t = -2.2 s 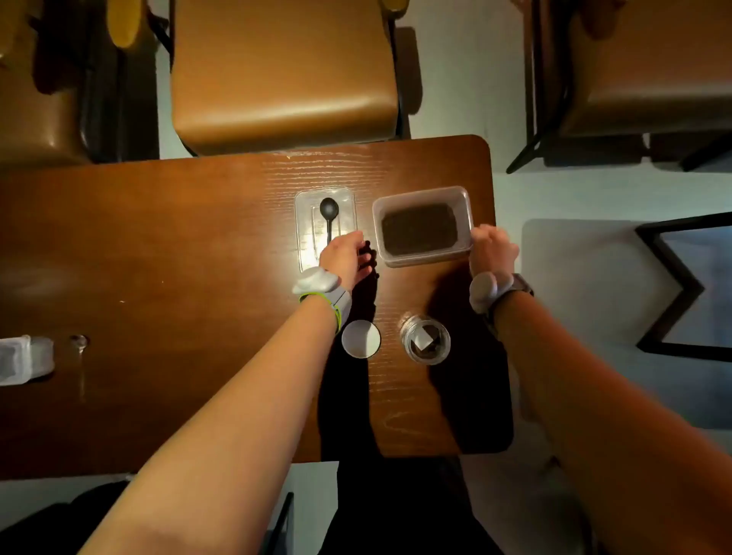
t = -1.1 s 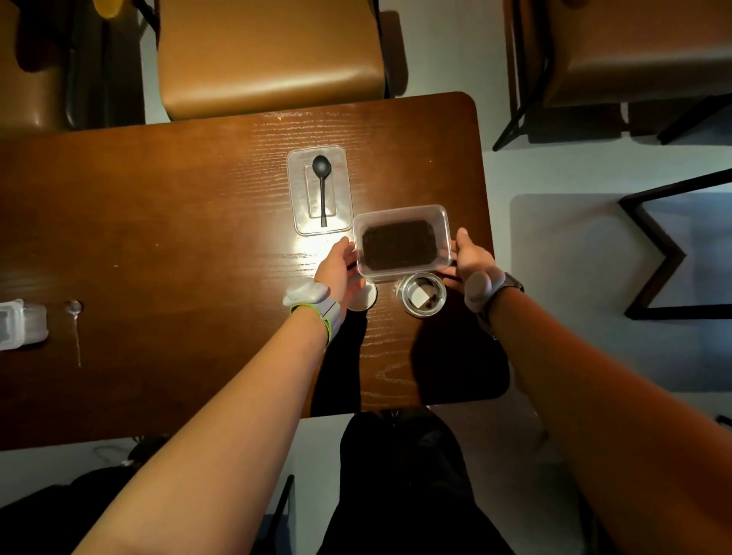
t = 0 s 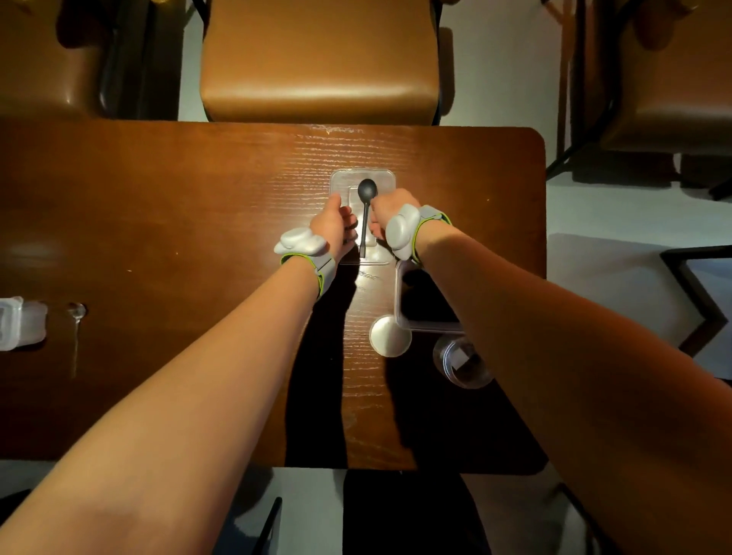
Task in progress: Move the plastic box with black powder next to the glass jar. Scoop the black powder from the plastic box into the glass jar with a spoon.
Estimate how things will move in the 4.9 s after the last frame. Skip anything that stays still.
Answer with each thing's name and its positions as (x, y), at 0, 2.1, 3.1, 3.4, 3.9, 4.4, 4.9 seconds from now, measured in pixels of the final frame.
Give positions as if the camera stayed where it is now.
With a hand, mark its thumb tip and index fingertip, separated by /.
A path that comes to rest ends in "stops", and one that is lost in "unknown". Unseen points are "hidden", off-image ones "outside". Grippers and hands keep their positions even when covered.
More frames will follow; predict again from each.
black spoon: (365, 213) (515, 347) (464, 301) (469, 290) (474, 289) (458, 300) (439, 300)
glass jar: (463, 359) (466, 373) (383, 324) (377, 320) stops
left hand: (340, 198)/(352, 215) (478, 405)/(448, 344) (408, 349)/(368, 297) (401, 344)/(364, 296) (401, 340)/(365, 292) stops
right hand: (379, 221)/(379, 217) (497, 370)/(500, 381) (485, 312)/(467, 314) (492, 307)/(491, 301) (505, 311)/(497, 287) (482, 316)/(473, 308) (471, 317)/(466, 316)

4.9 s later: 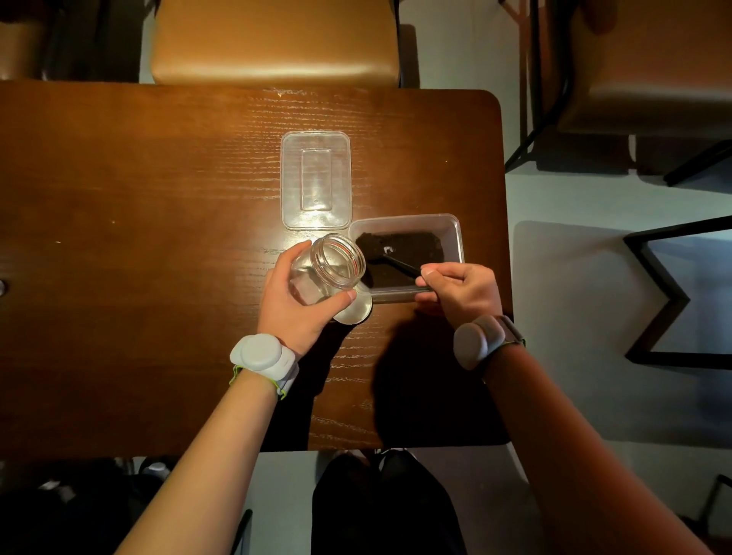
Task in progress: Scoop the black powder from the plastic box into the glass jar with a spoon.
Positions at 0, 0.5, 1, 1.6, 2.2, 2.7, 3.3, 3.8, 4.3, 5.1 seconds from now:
black spoon: (399, 264) (425, 255) (387, 267) (462, 260) (411, 277) (433, 260) (394, 267) (475, 261) (416, 280) (435, 263)
glass jar: (327, 269) (343, 268) (342, 272) (341, 278) (343, 279) (350, 271) (350, 275) stops
left hand: (353, 295)/(316, 245) (365, 295)/(329, 241) (368, 300)/(331, 247) (367, 303)/(330, 253) (369, 306)/(333, 253) (376, 297)/(339, 245) (375, 301)/(340, 250) stops
right hand: (428, 271)/(424, 273) (463, 275)/(452, 271) (425, 270)/(414, 263) (490, 261)/(483, 262) (439, 283)/(436, 280) (468, 275)/(455, 277) (436, 267)/(427, 260) (502, 257)/(497, 258) (440, 282)/(436, 281) (466, 275)/(457, 275)

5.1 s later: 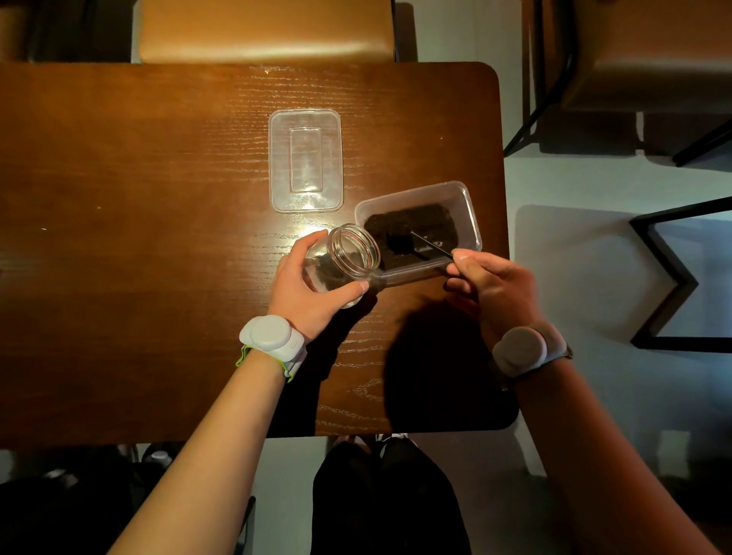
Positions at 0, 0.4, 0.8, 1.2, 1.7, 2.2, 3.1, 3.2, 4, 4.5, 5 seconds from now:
clear plastic box with black powder: (417, 231) (417, 231) (417, 231) (417, 231) (411, 218) (415, 223) (415, 223) (415, 223) (415, 223) (422, 245) (422, 246)
black spoon: (429, 243) (383, 263) (419, 239) (465, 217) (414, 235) (406, 253) (384, 263) (383, 259) (449, 238) (413, 273) (423, 261)
glass jar: (342, 259) (346, 258) (344, 262) (330, 249) (333, 244) (335, 246) (344, 256) (343, 257) (340, 256) (336, 252) (339, 259)
left hand: (367, 285)/(331, 235) (370, 286)/(336, 233) (367, 288)/(334, 237) (355, 275)/(322, 227) (357, 270)/(323, 222) (359, 273)/(327, 224) (368, 283)/(333, 232) (368, 283)/(333, 233) (367, 280)/(331, 233) (363, 278)/(328, 230) (364, 286)/(328, 236)
right hand: (460, 255)/(451, 254) (412, 269)/(406, 264) (457, 236)/(452, 231) (491, 228)/(491, 222) (436, 243)/(433, 239) (431, 258)/(423, 267) (410, 267)/(403, 262) (413, 264)/(407, 258) (473, 239)/(466, 234) (438, 278)/(435, 291) (452, 273)/(450, 280)

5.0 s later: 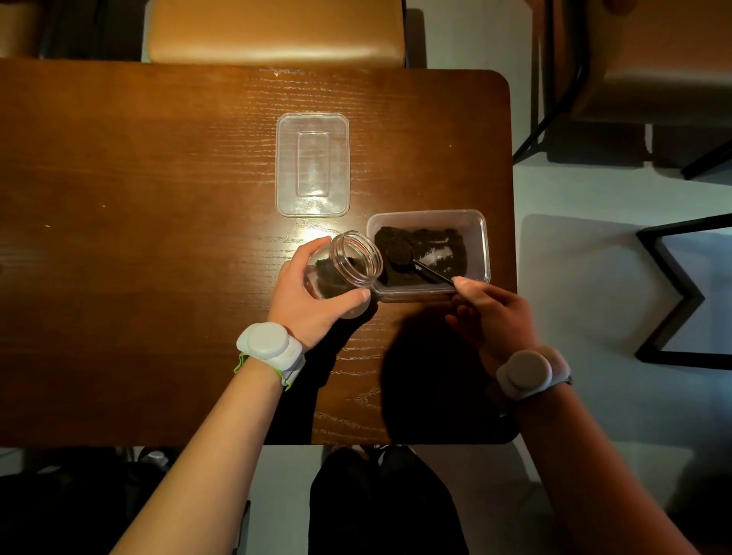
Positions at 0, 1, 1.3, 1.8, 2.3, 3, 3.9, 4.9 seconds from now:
black spoon: (429, 270) (452, 246) (451, 248) (410, 264) (431, 259) (391, 284) (471, 270) (436, 277)
glass jar: (343, 266) (337, 263) (334, 253) (338, 252) (339, 261) (351, 270) (345, 283) (345, 276)
left hand: (368, 294)/(333, 241) (363, 289)/(329, 237) (359, 282)/(328, 233) (363, 280)/(332, 232) (362, 289)/(330, 236) (375, 300)/(341, 244) (370, 311)/(337, 256) (371, 305)/(337, 250)
right hand: (458, 283)/(456, 290) (491, 259)/(481, 261) (483, 254)/(470, 262) (434, 272)/(430, 284) (459, 274)/(456, 285) (421, 301)/(415, 290) (500, 258)/(493, 272) (465, 283)/(466, 292)

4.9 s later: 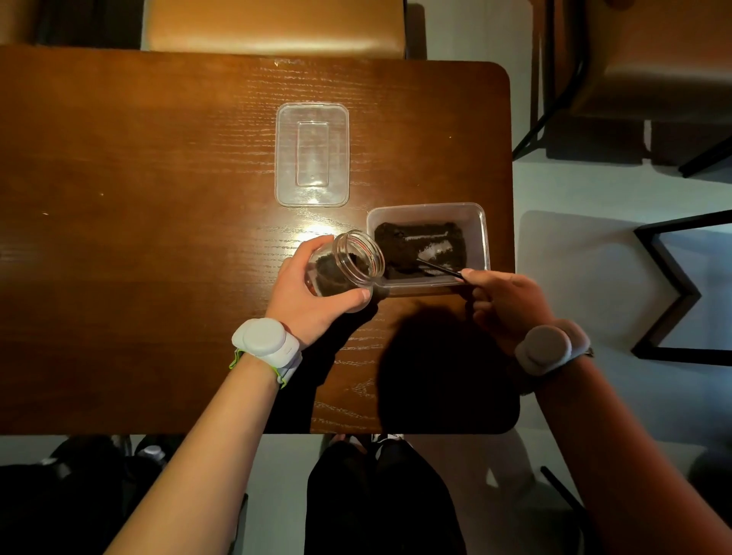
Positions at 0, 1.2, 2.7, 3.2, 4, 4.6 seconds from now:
black spoon: (435, 267) (436, 238) (448, 252) (397, 270) (445, 271) (433, 280)
left hand: (370, 293)/(336, 239) (372, 291)/(341, 238) (380, 286)/(346, 232) (381, 291)/(349, 239) (374, 304)/(346, 253) (368, 303)/(343, 253)
right hand: (463, 273)/(465, 282) (481, 245)/(471, 237) (484, 264)/(485, 290) (428, 277)/(421, 267) (473, 273)/(463, 275) (461, 286)/(458, 309)

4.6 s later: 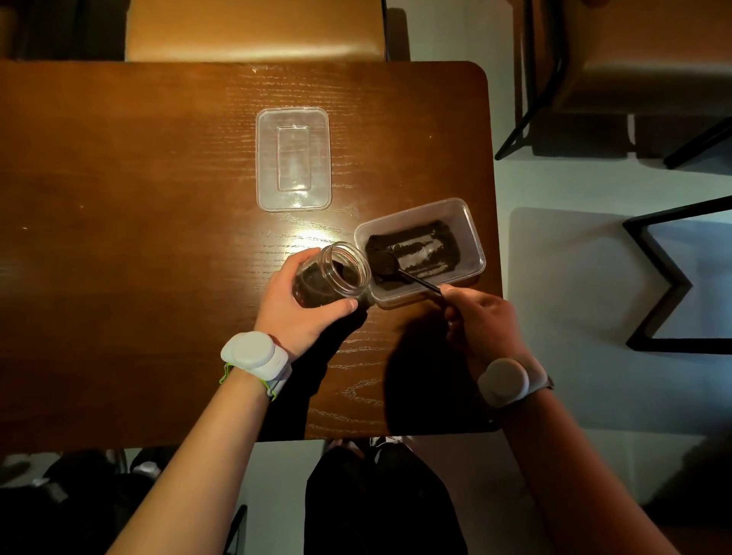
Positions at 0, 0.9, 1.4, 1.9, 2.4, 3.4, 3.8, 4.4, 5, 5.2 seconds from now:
clear plastic box with black powder: (419, 252) (419, 252) (421, 251) (421, 259) (433, 267) (430, 265) (430, 265) (435, 261) (432, 251) (433, 252)
black spoon: (416, 279) (386, 272) (452, 261) (443, 273) (425, 287) (393, 272) (417, 255) (428, 264) (425, 271) (439, 268)
glass jar: (332, 276) (338, 273) (338, 268) (339, 272) (341, 272) (341, 274) (341, 271) stops
left hand: (353, 304)/(325, 256) (359, 303)/(333, 253) (360, 297)/(333, 249) (363, 301)/(334, 253) (366, 300)/(335, 251) (364, 302)/(336, 251) (366, 301)/(337, 252) (362, 293)/(338, 245) (363, 296)/(336, 247) (367, 298)/(339, 249)
right hand: (444, 284)/(442, 307) (417, 290)/(414, 280) (464, 273)/(463, 287) (466, 273)/(459, 287) (451, 285)/(445, 294) (436, 276)/(424, 280) (457, 269)/(447, 259) (456, 265)/(446, 266) (458, 278)/(445, 281) (472, 277)/(458, 280)

